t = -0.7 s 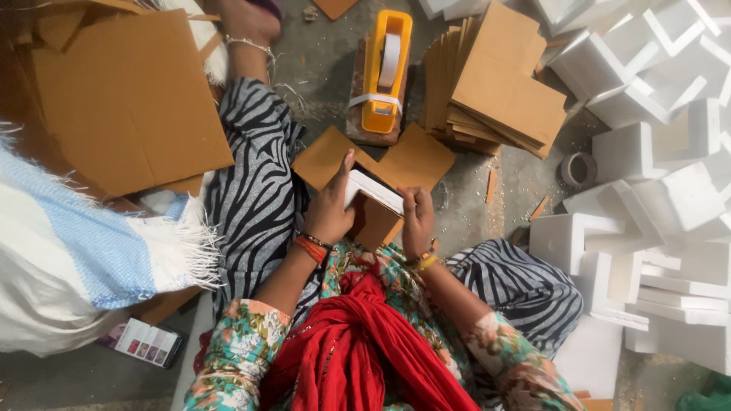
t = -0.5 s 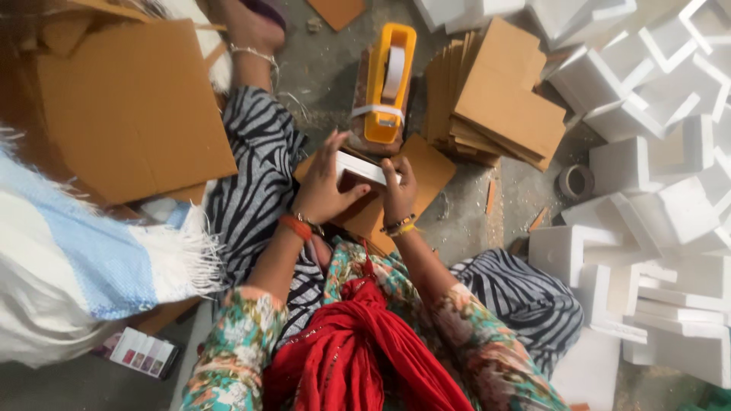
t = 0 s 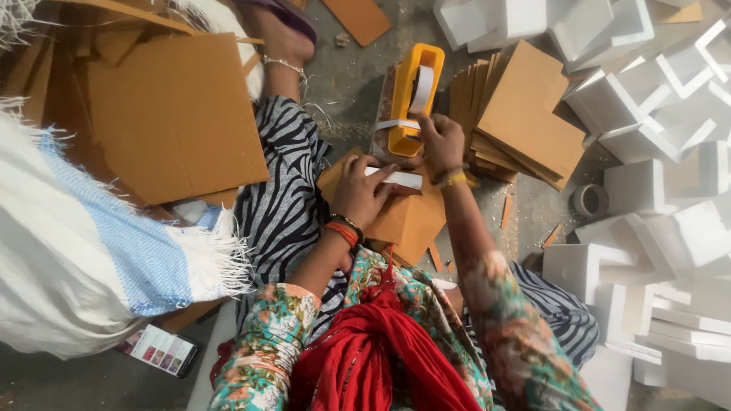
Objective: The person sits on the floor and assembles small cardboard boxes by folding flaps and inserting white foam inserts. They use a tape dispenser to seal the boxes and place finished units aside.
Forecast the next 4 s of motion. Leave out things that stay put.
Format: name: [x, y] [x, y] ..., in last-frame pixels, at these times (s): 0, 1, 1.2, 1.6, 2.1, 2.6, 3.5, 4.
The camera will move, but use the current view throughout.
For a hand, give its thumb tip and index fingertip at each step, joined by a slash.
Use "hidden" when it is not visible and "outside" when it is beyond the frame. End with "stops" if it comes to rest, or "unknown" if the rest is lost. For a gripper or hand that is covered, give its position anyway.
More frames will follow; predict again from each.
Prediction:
right hand: [419, 123]/[420, 139] [424, 113]/[420, 120] [424, 108]/[426, 121] [451, 122]/[448, 127] [424, 103]/[433, 105] [426, 79]/[434, 78] [418, 119]/[426, 48] [415, 105]/[424, 57]

